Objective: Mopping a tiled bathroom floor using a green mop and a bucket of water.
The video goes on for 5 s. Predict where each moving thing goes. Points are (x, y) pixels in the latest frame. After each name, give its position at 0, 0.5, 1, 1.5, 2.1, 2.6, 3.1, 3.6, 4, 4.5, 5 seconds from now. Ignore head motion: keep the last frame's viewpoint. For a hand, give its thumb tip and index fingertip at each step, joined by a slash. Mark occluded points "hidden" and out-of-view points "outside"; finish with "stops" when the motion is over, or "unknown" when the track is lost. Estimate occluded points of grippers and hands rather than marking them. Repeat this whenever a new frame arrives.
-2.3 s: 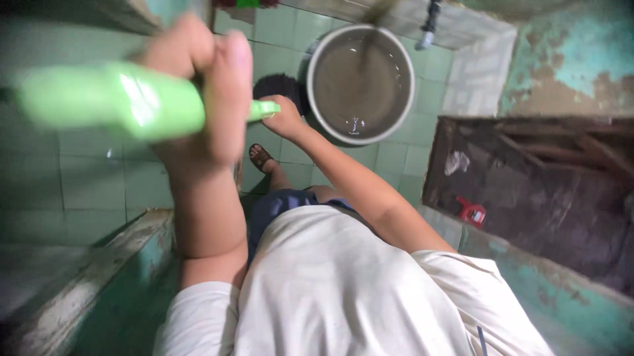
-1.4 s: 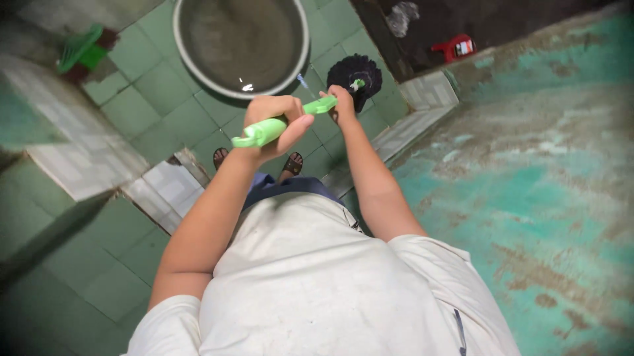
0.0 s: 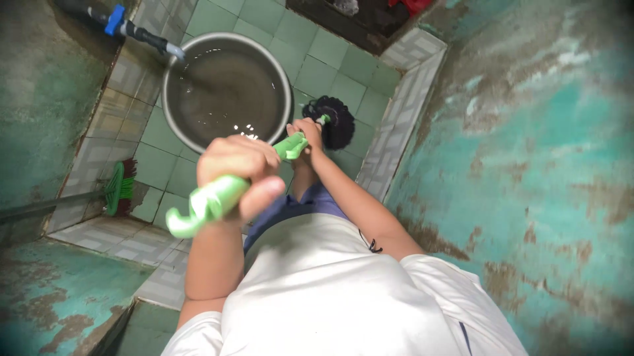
green-handled mop with black head: (293, 146) (266, 15) (237, 8) (254, 59) (307, 96) (281, 113) (306, 162) (304, 228) (253, 325) (181, 351) outside
left hand: (279, 175)/(246, 186) outside/(291, 2) outside outside/(163, 16) (272, 51)/(234, 67) (290, 100)/(258, 118) (280, 162)/(272, 180) (262, 295)/(266, 309) outside outside outside
right hand: (288, 128)/(297, 134) (240, 30)/(255, 34) (225, 31)/(239, 27) (281, 86)/(283, 80) (309, 105)/(313, 104) (266, 107)/(279, 118) (305, 155)/(307, 156) (308, 206)/(315, 201) (244, 275)/(258, 259) (187, 301)/(193, 288) (199, 324)/(196, 320)

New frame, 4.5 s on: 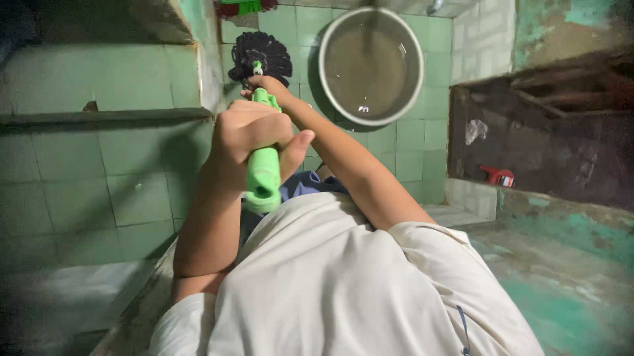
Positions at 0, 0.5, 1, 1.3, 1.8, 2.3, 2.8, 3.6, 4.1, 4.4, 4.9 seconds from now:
green-handled mop with black head: (263, 100) (219, 117) (302, 33) (330, 2) (327, 95) (383, 201) (396, 159) (320, 79) (368, 131) (415, 184) (454, 202)
left hand: (306, 133)/(272, 147) (130, 128)/(123, 139) outside/(328, 8) outside (358, 131)/(355, 136) (475, 309)/(448, 299) (543, 270)/(512, 220) (407, 146)/(399, 119) (496, 220)/(464, 193) (595, 313)/(536, 269) (565, 326)/(529, 271)
right hand: (243, 99)/(255, 99) (237, 118)/(234, 114) (274, 41)/(287, 48) (291, 18)/(304, 24) (296, 88)/(304, 77) (334, 177)/(341, 162) (338, 148)/(338, 144) (278, 83)/(283, 73) (311, 110)/(314, 109) (350, 160)/(354, 158) (403, 189)/(401, 185)

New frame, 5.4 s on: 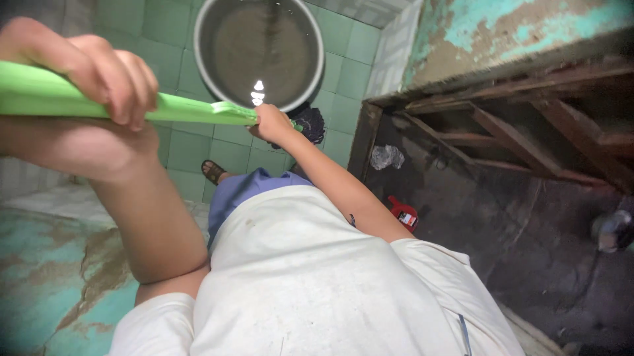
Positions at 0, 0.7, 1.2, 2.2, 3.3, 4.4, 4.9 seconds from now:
green-handled mop with black head: (230, 114) (338, 60) outside (298, 106) (289, 82) (193, 56) (158, 75)
left hand: outside/(89, 97) outside/(309, 61) outside outside outside outside outside
right hand: (248, 124)/(254, 127) (333, 50)/(333, 69) (313, 26)/(319, 43) (306, 139)/(305, 144) (284, 99)/(289, 104) (240, 84)/(240, 101) (219, 100)/(219, 108)

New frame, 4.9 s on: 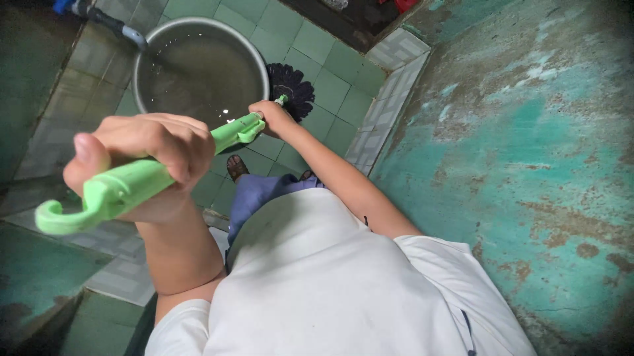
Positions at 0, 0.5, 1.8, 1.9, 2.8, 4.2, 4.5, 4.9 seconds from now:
green-handled mop with black head: (242, 129) (318, 148) (128, 330) (125, 321) (175, 243) (247, 218) (168, 207) (189, 198)
left hand: (68, 133)/(170, 184) (236, 150)/(287, 185) outside outside (184, 355)/(220, 286) (332, 290)/(319, 235) (201, 237)/(211, 205) (240, 223)/(243, 193)
right hand: (253, 117)/(260, 119) (313, 135)/(325, 140) (163, 274)/(165, 265) (151, 270)/(157, 255) (190, 216)/(183, 214) (244, 204)/(234, 199) (175, 197)/(166, 197) (190, 189)/(178, 192)

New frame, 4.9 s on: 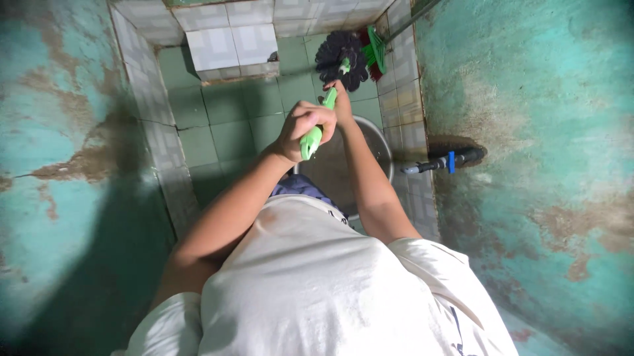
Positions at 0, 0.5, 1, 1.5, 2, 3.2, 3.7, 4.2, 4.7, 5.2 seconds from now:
green-handled mop with black head: (330, 99) (222, 185) (243, 195) (236, 185) (295, 136) outside (307, 9) (283, 88) (279, 185) (304, 203)
left hand: (314, 121)/(316, 140) (45, 261)/(135, 275) (165, 302)/(195, 286) (120, 286)/(174, 279) (256, 184)/(273, 201) outside outside outside (319, 92)/(295, 124) (387, 142)/(331, 163)
right hand: (320, 99)/(326, 91) (234, 170)/(246, 164) (253, 150)/(265, 158) (247, 147)/(257, 153) (279, 121)/(292, 134) (325, 9)/(326, 29) (291, 47)/(289, 63) (280, 104)/(277, 114) (273, 200)/(268, 211) (293, 199)/(289, 199)

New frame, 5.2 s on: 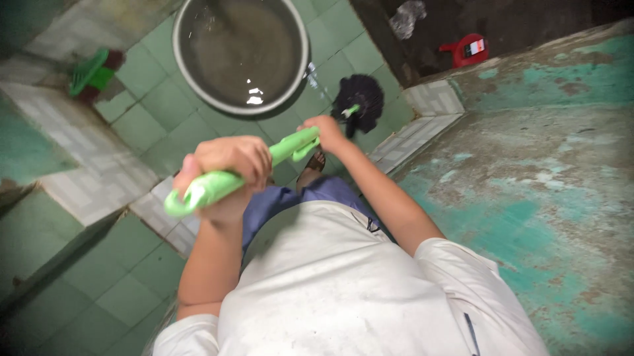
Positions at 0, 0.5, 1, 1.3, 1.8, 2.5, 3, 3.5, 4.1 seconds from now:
green-handled mop with black head: (299, 142) (374, 106) (356, 49) outside outside outside outside (314, 31) (339, 80)
left hand: (188, 166)/(246, 192) (423, 44)/(415, 118) outside outside outside outside outside outside outside/(301, 16)
right hand: (301, 129)/(303, 133) (346, 95)/(356, 106) (340, 53)/(344, 61) (316, 20)/(324, 39) outside outside outside (325, 66)/(328, 67) (339, 98)/(344, 105)

